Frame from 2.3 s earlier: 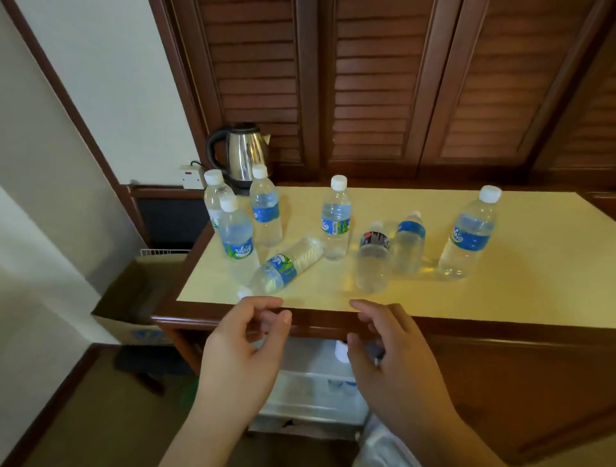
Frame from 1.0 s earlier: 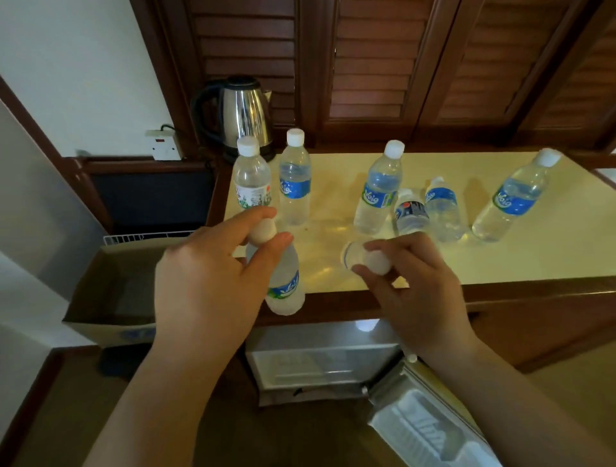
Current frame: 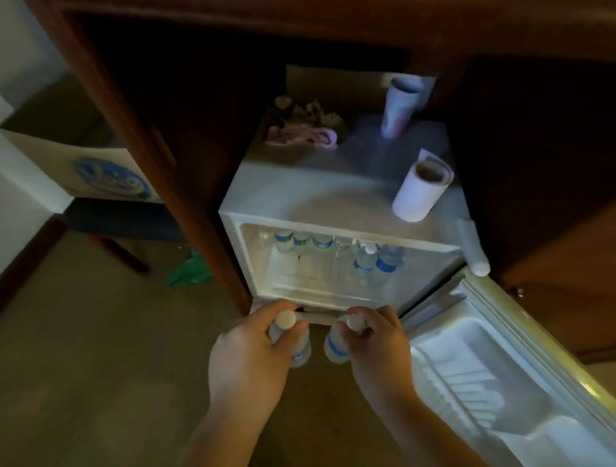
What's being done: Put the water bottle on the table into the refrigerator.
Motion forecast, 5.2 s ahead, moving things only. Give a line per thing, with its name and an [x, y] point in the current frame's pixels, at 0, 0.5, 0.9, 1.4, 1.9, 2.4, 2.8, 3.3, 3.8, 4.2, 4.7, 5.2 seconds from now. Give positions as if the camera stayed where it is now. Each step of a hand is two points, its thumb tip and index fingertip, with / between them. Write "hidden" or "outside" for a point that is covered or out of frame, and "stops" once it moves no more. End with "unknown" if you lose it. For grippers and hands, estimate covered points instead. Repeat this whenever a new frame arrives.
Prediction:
water bottle with blue-green label: [293, 342] [298, 317] [294, 289] [300, 274] [317, 260] [327, 253] [327, 253] [319, 257] stops
water bottle with blue label: [341, 340] [343, 307] [335, 267] [335, 260] [337, 259] [343, 256] stops
left hand: [303, 321]/[301, 306] [300, 302]/[297, 295] [301, 278]/[299, 270] [311, 263]/[308, 255] [327, 247]/[321, 236] [338, 241]/[328, 235] [336, 245]/[326, 235] [314, 286]/[307, 275] [331, 161]/[328, 141] unknown
right hand: [338, 324]/[341, 317] [343, 291]/[345, 286] [337, 255]/[341, 248] [340, 245]/[345, 238] [347, 256]/[348, 235] [350, 260]/[357, 248] [346, 264]/[355, 254] [346, 302]/[350, 289] [437, 189]/[458, 92] unknown

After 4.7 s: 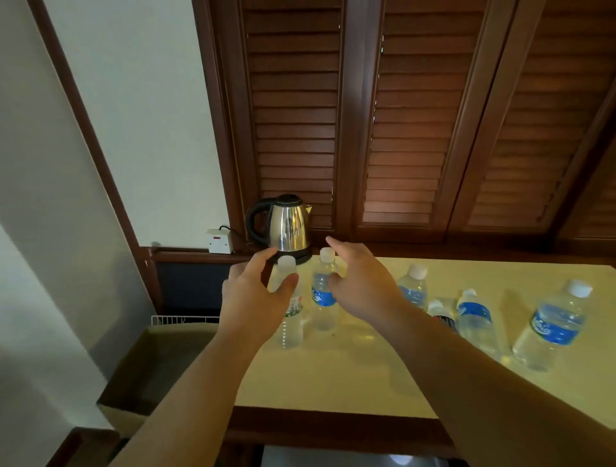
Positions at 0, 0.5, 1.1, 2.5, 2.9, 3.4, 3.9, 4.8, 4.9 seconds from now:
water bottle with white-green label: [289, 303] [289, 309] outside outside outside outside outside outside outside
water bottle with blue label: [324, 292] [328, 299] outside outside outside stops
left hand: [295, 273]/[272, 243] [298, 280]/[292, 272] outside outside outside outside [304, 463]/[303, 451] outside outside
right hand: [329, 273]/[328, 233] [326, 282]/[331, 268] outside outside outside/[321, 461] outside/[324, 445] outside outside outside

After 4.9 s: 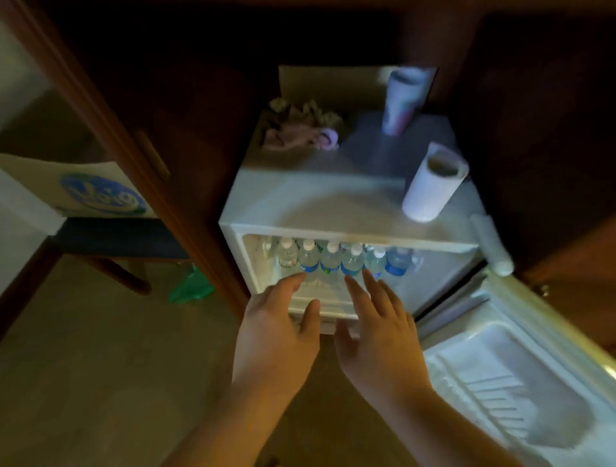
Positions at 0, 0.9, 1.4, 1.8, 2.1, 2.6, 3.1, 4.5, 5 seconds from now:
water bottle with blue-green label: outside outside outside outside hidden outside [422, 447] [498, 417] [496, 422]
water bottle with dark label: outside outside outside outside hidden outside [476, 416] outside outside

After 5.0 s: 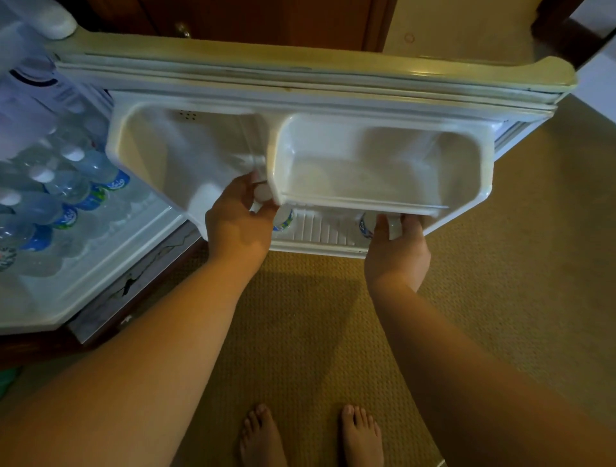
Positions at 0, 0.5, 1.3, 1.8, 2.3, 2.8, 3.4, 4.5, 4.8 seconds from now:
water bottle with blue-green label: [275, 209] [291, 214] [333, 222] stops
water bottle with blue label: hidden hidden hidden hidden hidden hidden hidden outside [141, 297]
water bottle with blue label: hidden hidden hidden hidden hidden hidden hidden [192, 198] [235, 213]
left hand: [279, 199]/[263, 177] [312, 200]/[293, 199] [355, 232]/[324, 208] unknown
right hand: [388, 214]/[391, 220] [384, 243]/[398, 216] [384, 281]/[384, 250] unknown

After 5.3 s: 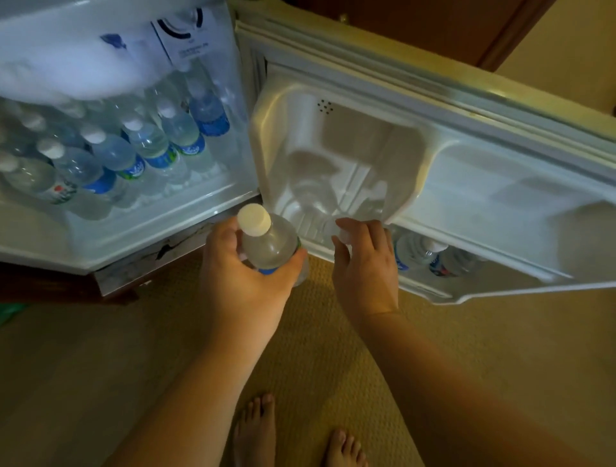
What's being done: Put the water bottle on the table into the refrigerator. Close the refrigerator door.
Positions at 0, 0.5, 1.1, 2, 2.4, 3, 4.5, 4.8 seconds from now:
water bottle with blue label: [272, 246] [303, 217] [332, 206] [337, 223] [352, 219] [352, 219] hidden hidden
water bottle with blue label: [336, 232] [376, 243] [384, 240] [399, 239] [399, 239] [399, 239] hidden hidden
mini refrigerator door: [433, 168] [433, 168] [433, 168] [433, 168] [433, 168] [450, 196] [105, 267] [116, 241]
left hand: [304, 253]/[255, 220] [337, 228]/[297, 197] [355, 221]/[334, 186] [346, 248]/[330, 202] [348, 263]/[318, 211] [155, 47]/outside outside outside
right hand: [341, 244]/[343, 223] [376, 240]/[394, 228] [390, 222]/[399, 224] [382, 272]/[393, 252] [500, 223]/[506, 192] [541, 120]/[534, 90] outside outside

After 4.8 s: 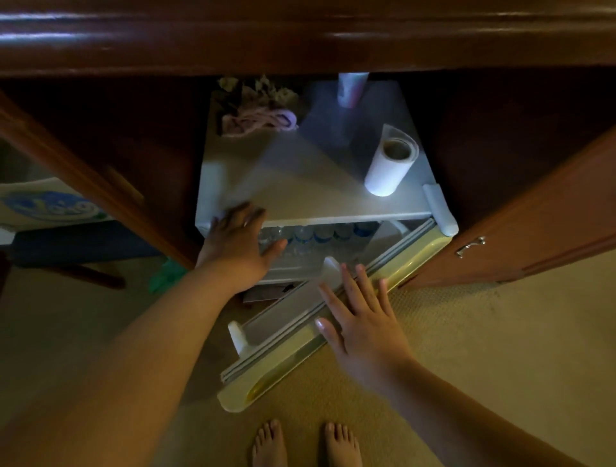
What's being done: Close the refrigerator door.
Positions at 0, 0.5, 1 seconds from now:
mini refrigerator door: [332, 308] [336, 268] [341, 252]
left hand: [283, 236]/[263, 206] [280, 227]/[263, 206] [268, 256]/[248, 202]
right hand: [322, 318]/[323, 278] [306, 273]/[316, 234] [299, 249]/[310, 212]

